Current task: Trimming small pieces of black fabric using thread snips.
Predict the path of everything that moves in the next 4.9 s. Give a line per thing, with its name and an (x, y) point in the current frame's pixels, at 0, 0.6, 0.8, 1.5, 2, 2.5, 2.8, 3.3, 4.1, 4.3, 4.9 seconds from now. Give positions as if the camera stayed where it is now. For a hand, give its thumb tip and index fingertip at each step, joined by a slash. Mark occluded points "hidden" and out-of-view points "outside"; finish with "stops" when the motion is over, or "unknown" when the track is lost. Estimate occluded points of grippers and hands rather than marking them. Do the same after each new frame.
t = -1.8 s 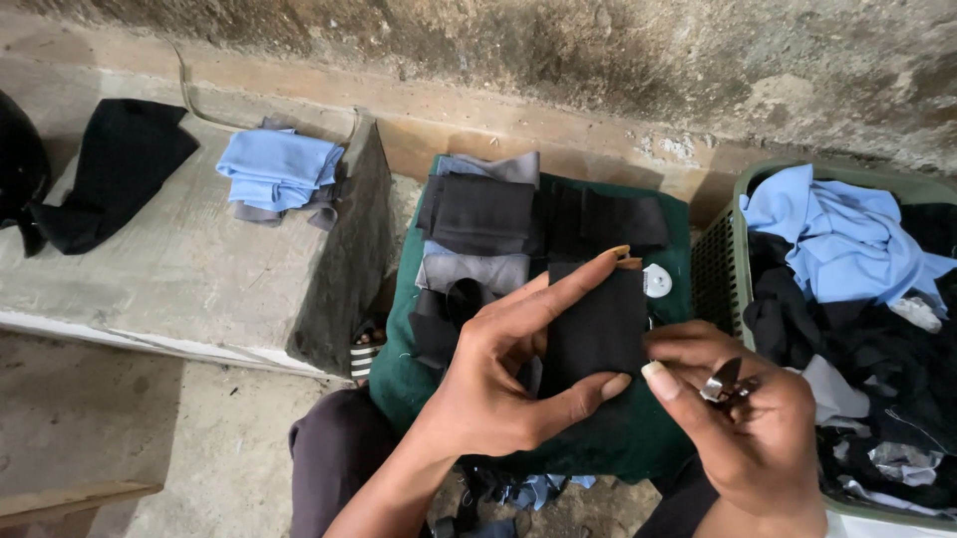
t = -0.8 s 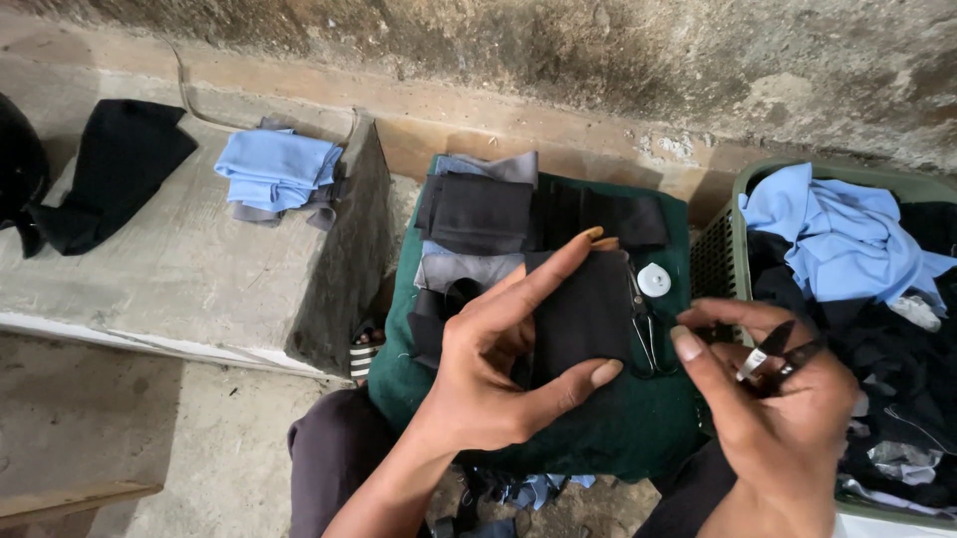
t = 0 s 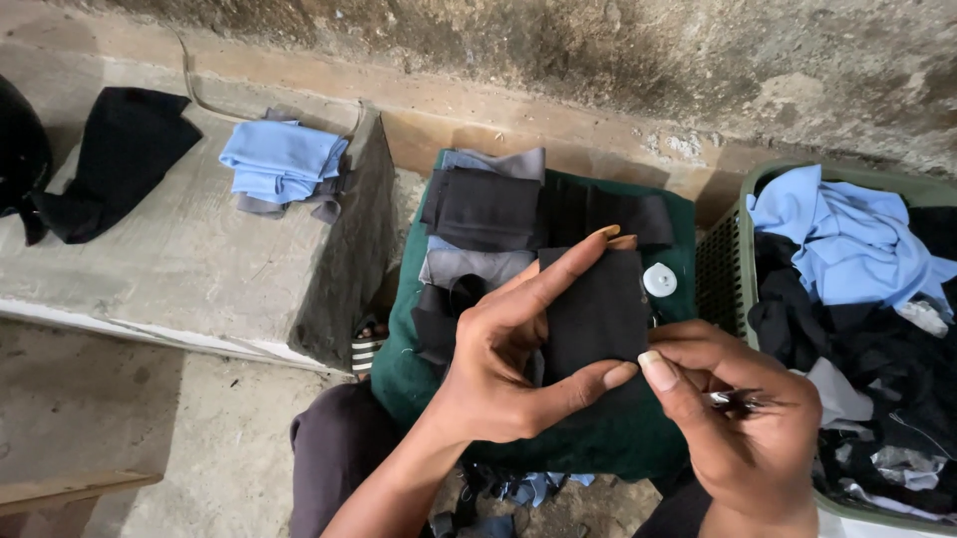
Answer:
black fabric strip: (597, 314) (598, 306) (600, 309) (613, 322) (616, 320) (609, 316) (596, 303) (614, 315) (611, 310) (582, 287) (584, 294)
metal thread snips: (736, 400) (731, 392) (731, 391) (735, 375) (777, 381) (814, 360) (755, 379) (748, 380) (735, 360) (706, 368) (694, 366)
left hand: (624, 369)/(596, 235) (627, 358)/(599, 228) (628, 359)/(601, 229) (638, 368)/(618, 243) (639, 368)/(622, 246) (634, 366)/(616, 240) (629, 353)/(583, 222) (648, 358)/(615, 238) (647, 352)/(605, 227) (613, 317)/(551, 211) (617, 327)/(549, 217)
right hand: (656, 362)/(645, 358) (659, 357)/(648, 355) (663, 355)/(649, 353) (663, 353)/(662, 345) (710, 331)/(692, 360) (748, 311)/(728, 320) (688, 357)/(671, 327) (665, 329)/(659, 337) (668, 338)/(657, 326) (629, 356)/(640, 331) (759, 359)/(651, 357)

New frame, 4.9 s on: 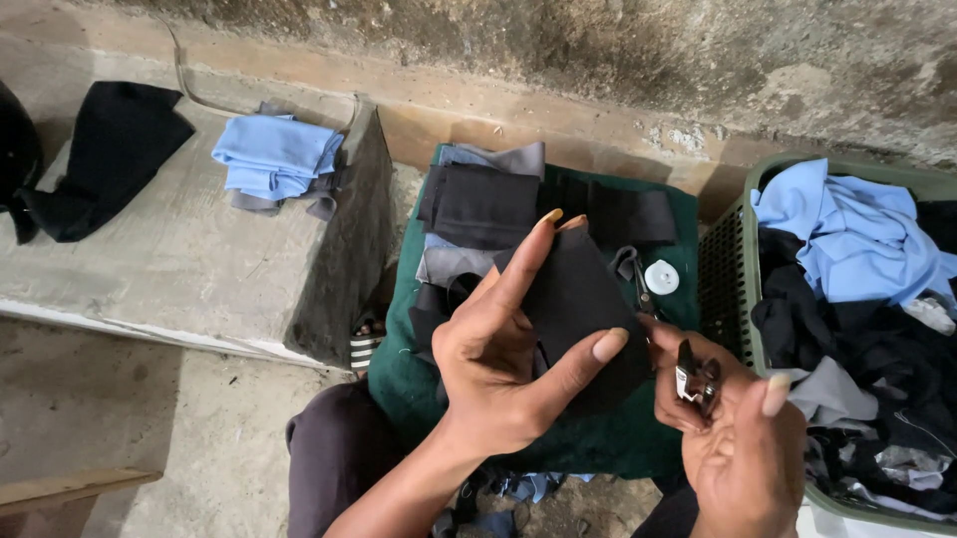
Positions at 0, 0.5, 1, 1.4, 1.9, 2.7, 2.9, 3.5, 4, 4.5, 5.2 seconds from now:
metal thread snips: (695, 377) (666, 362) (662, 359) (657, 356) (658, 355) (656, 355) (656, 355) (655, 353) (657, 350) stops
left hand: (615, 339)/(543, 222) (623, 352)/(548, 228) (632, 344)/(561, 223) stops
right hand: (764, 372)/(650, 365) (692, 361)/(656, 397) (679, 361)/(657, 394) (673, 353)/(671, 423) (674, 355)/(667, 409) (670, 355)/(654, 401) (671, 352)/(662, 408) (669, 350)/(654, 390) (673, 356)/(642, 371) (669, 359)/(642, 375) (670, 352)/(648, 386)

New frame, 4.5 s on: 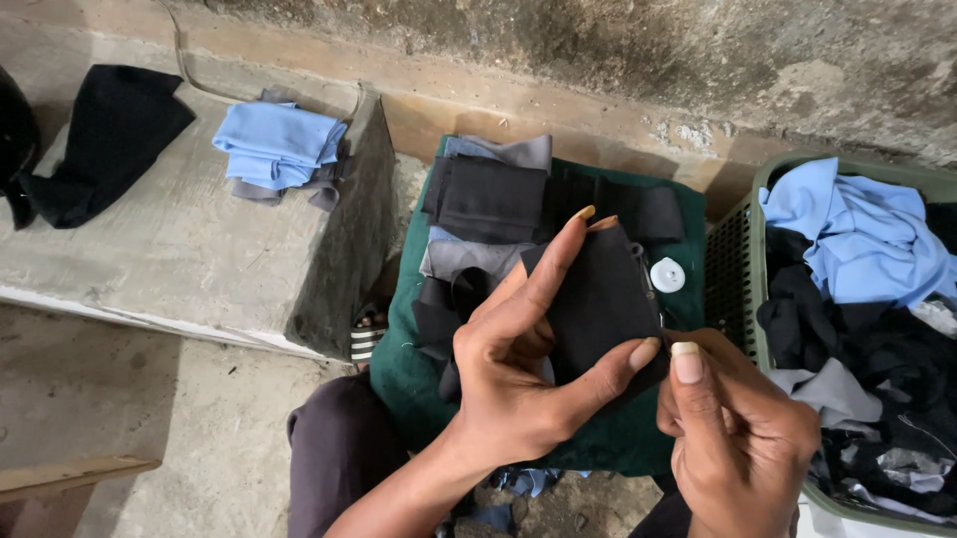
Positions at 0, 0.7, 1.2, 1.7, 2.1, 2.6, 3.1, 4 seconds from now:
black fabric strip: (604, 302) (605, 302) (596, 298) (611, 306) (618, 311) (621, 311) (620, 311) (598, 306)
metal thread snips: (667, 350) (667, 347) (677, 350) (673, 354) (675, 353) (677, 353) (683, 355) (692, 370)
left hand: (648, 346)/(574, 216) (649, 347)/(575, 219) (641, 343)/(569, 212) (651, 346)/(586, 223) (654, 355)/(594, 228) (658, 355)/(594, 228) (658, 353)/(593, 226) (632, 333)/(586, 238)
right hand: (682, 361)/(652, 376) (683, 354)/(658, 388) (695, 350)/(686, 408) (687, 346)/(697, 425) (686, 345)/(683, 418) (689, 348)/(676, 410) (706, 342)/(694, 408) (735, 348)/(689, 399)

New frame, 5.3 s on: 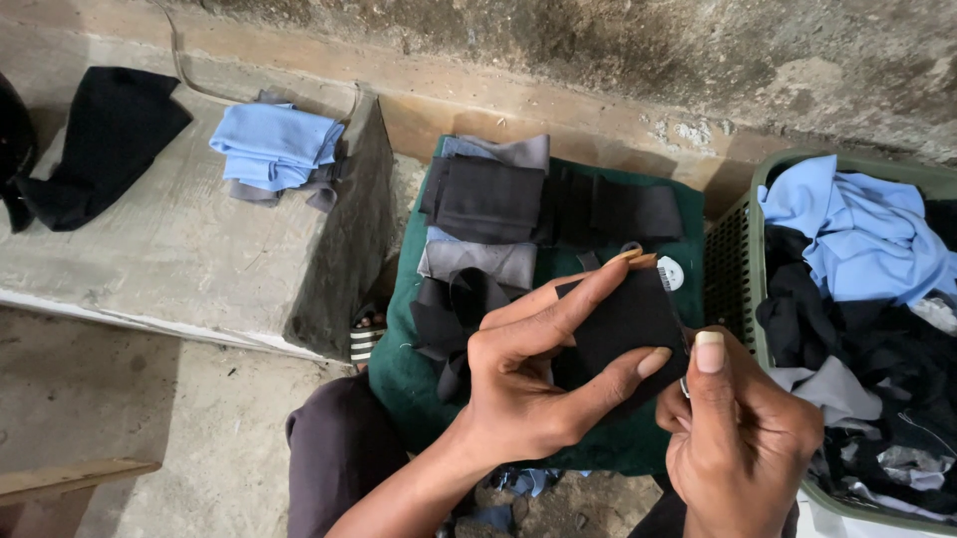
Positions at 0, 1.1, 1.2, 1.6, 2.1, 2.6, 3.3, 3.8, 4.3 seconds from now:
black fabric strip: (628, 324) (629, 325) (630, 325) (627, 322) (630, 323) (631, 324) (639, 331) (646, 335) (646, 334)
left hand: (656, 358)/(620, 261) (657, 358)/(622, 263) (657, 357)/(623, 262) (655, 355)/(617, 260) (656, 359)/(621, 260) (658, 360)/(623, 264) (662, 366)/(633, 271) (669, 370)/(644, 274) (669, 372)/(644, 274)

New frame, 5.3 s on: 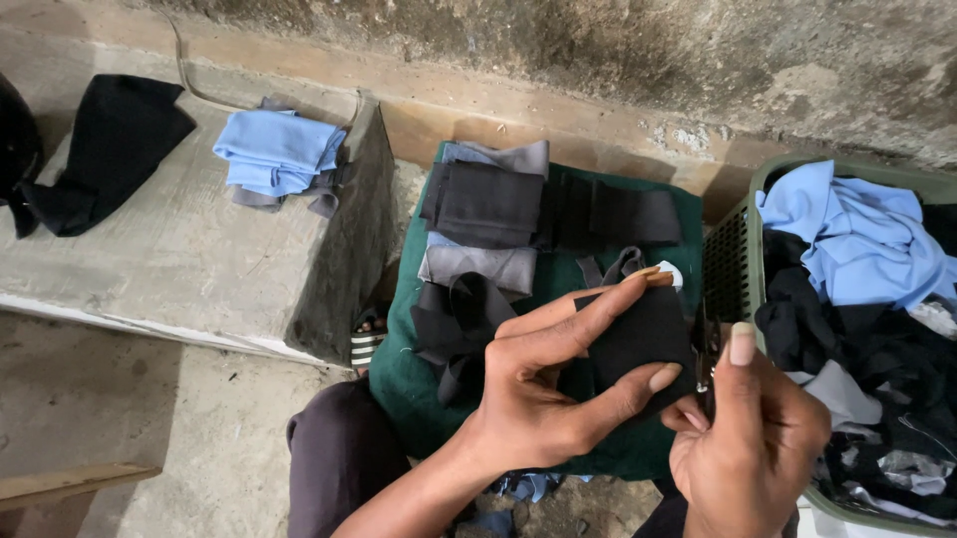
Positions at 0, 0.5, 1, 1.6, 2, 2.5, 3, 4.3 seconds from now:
black fabric strip: (641, 338) (622, 364) (610, 364) (620, 367) (623, 369) (622, 369) (623, 368) (617, 360)
metal thread snips: (706, 363) (703, 363) (667, 355) (671, 360) (671, 357) (671, 357) (673, 353) (727, 369)
left hand: (667, 374)/(641, 278) (632, 327)/(622, 269) (623, 326)/(589, 258) (633, 336)/(601, 266) (636, 338)/(602, 263) (638, 339)/(599, 261) (639, 339)/(603, 261) (646, 357)/(640, 262)
right hand: (734, 336)/(720, 425) (666, 342)/(662, 348) (691, 339)/(662, 389) (689, 341)/(685, 418) (690, 339)/(676, 407) (686, 340)/(678, 415) (691, 335)/(667, 402) (662, 340)/(660, 341)

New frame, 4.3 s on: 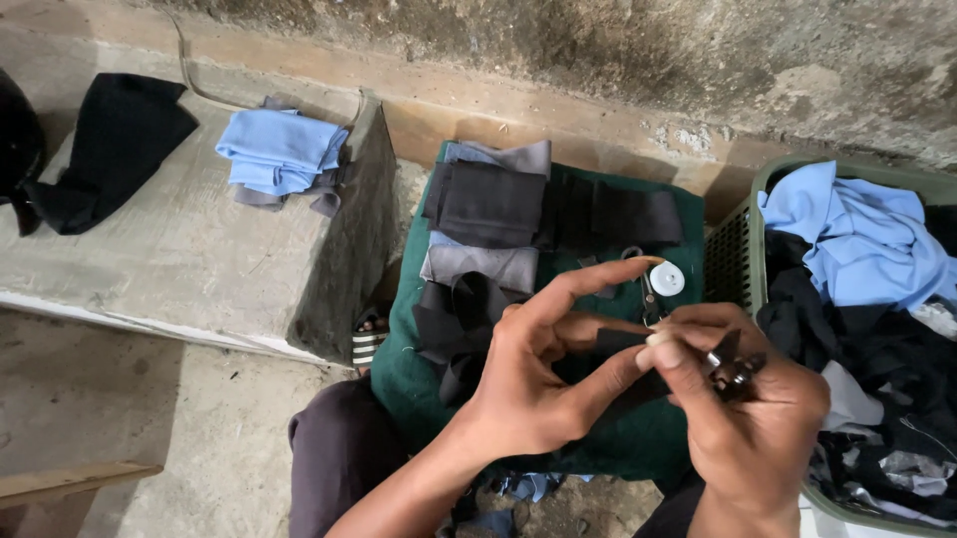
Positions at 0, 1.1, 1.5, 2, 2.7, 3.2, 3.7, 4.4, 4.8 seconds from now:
black fabric strip: (621, 359) (598, 341) (628, 348) (627, 345) (625, 344) (627, 344) (628, 343) stops
metal thread snips: (730, 368) (682, 364) (689, 354) (686, 352) (683, 359) (684, 356) (683, 355) stops
left hand: (650, 355)/(644, 260) (638, 344)/(620, 308) (659, 361)/(643, 317) (661, 357)/(642, 309) (656, 354)/(636, 309) (656, 359)/(637, 309) (660, 360)/(640, 309) (661, 362)/(645, 310) (669, 365)/(650, 312)
right hand: (665, 339)/(664, 340) (717, 352)/(691, 413) (706, 351)/(677, 400) (698, 348)/(692, 422) (698, 347)/(693, 418) (696, 347)/(696, 421) (696, 346)/(698, 422) (703, 341)/(706, 423) (703, 339)/(695, 416)

